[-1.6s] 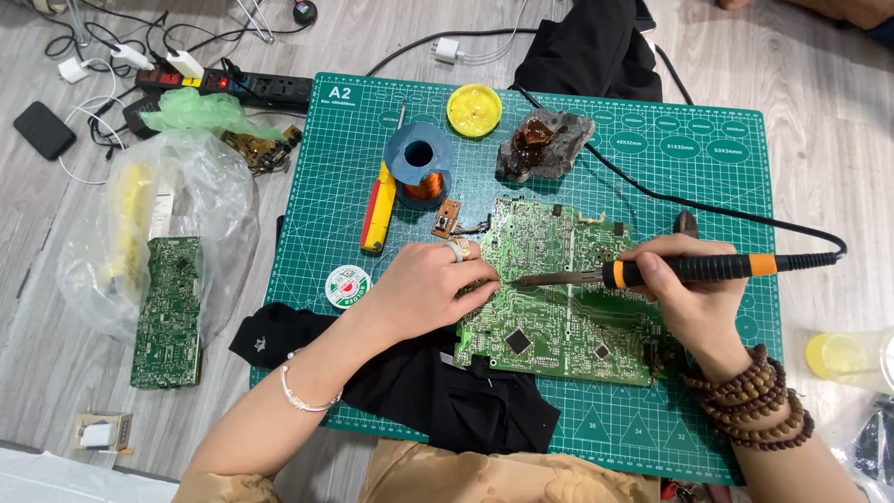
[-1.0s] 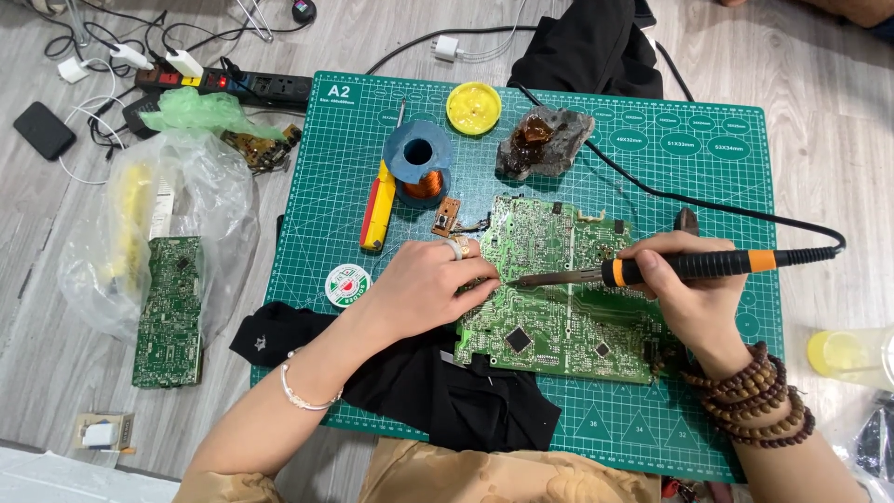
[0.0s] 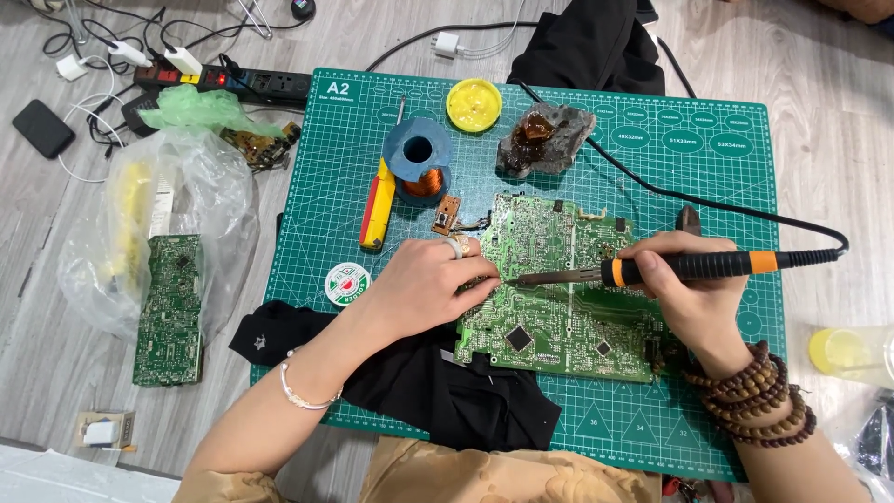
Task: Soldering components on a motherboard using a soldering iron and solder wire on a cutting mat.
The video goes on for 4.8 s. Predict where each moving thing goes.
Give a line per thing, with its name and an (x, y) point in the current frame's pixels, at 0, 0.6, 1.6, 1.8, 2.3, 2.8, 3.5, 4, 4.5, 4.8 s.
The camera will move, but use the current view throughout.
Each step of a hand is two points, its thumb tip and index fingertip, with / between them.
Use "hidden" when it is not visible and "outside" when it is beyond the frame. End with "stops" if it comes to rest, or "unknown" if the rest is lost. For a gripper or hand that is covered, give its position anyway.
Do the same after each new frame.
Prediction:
black and orange soldering iron: (668, 268) (671, 266) (670, 263) (670, 263) (684, 260) (699, 257) (704, 254) (704, 252) (685, 257) (674, 259)
left hand: (492, 278)/(486, 276) (492, 278)/(486, 276) (493, 279)/(485, 277) (494, 279)/(486, 277) (492, 276)/(484, 274) (488, 271)/(481, 268) (488, 260)/(483, 256) (482, 262)/(480, 250) (490, 253)/(485, 256) (492, 255)/(489, 257)
right hand: (637, 260)/(628, 254) (640, 257)/(631, 251) (641, 253)/(631, 249) (641, 254)/(630, 248) (655, 246)/(645, 246) (671, 243)/(659, 241) (677, 240)/(664, 238) (679, 237)/(665, 238) (661, 238)/(642, 246) (651, 239)/(633, 246)

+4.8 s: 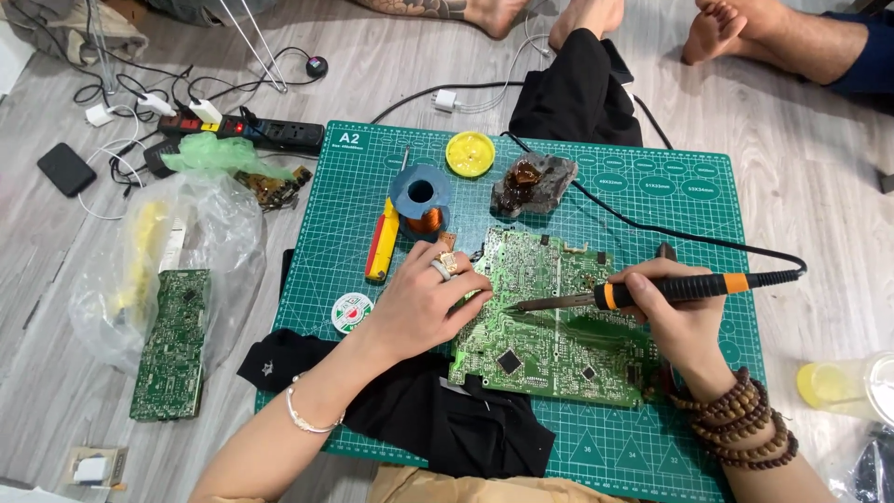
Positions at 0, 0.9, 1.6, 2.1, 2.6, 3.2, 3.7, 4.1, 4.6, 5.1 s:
right hand: (633, 273)/(617, 280) (614, 281)/(602, 285) stops

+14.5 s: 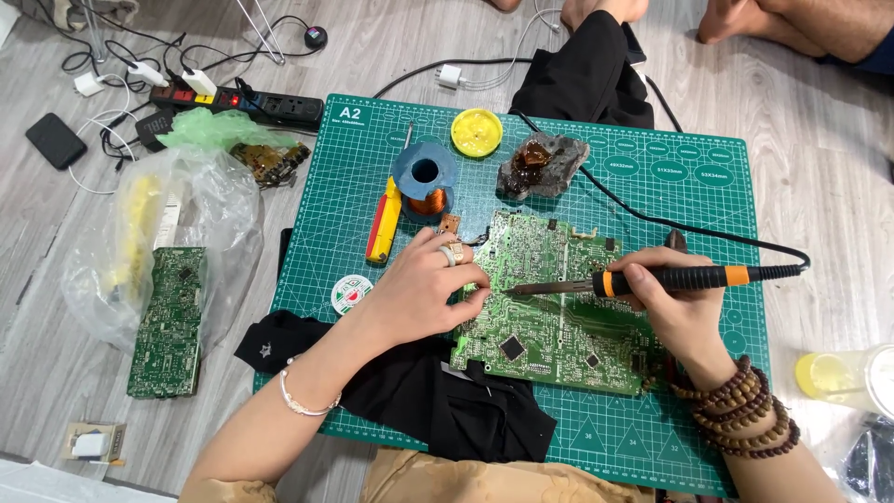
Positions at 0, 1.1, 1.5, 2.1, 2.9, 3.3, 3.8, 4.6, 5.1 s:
black and orange soldering iron: (655, 279) (654, 282) (653, 279) (656, 278) (657, 279) (658, 279) (659, 272) (660, 278) (514, 256)
left hand: (486, 285)/(480, 289) (484, 286)/(480, 288) (483, 286)/(480, 287) (479, 285)/(476, 287) (480, 285)/(477, 288) (480, 285)/(475, 288) (483, 285)/(481, 285) (490, 286)/(488, 284) (384, 320)/(386, 311)
right hand: (631, 267)/(616, 271) (630, 269)/(615, 273) (630, 266)/(615, 271) (635, 264)/(616, 267) (634, 261)/(615, 266) (638, 262)/(620, 268) (637, 259)/(619, 262) (635, 261)/(618, 265) (500, 253)/(493, 249)

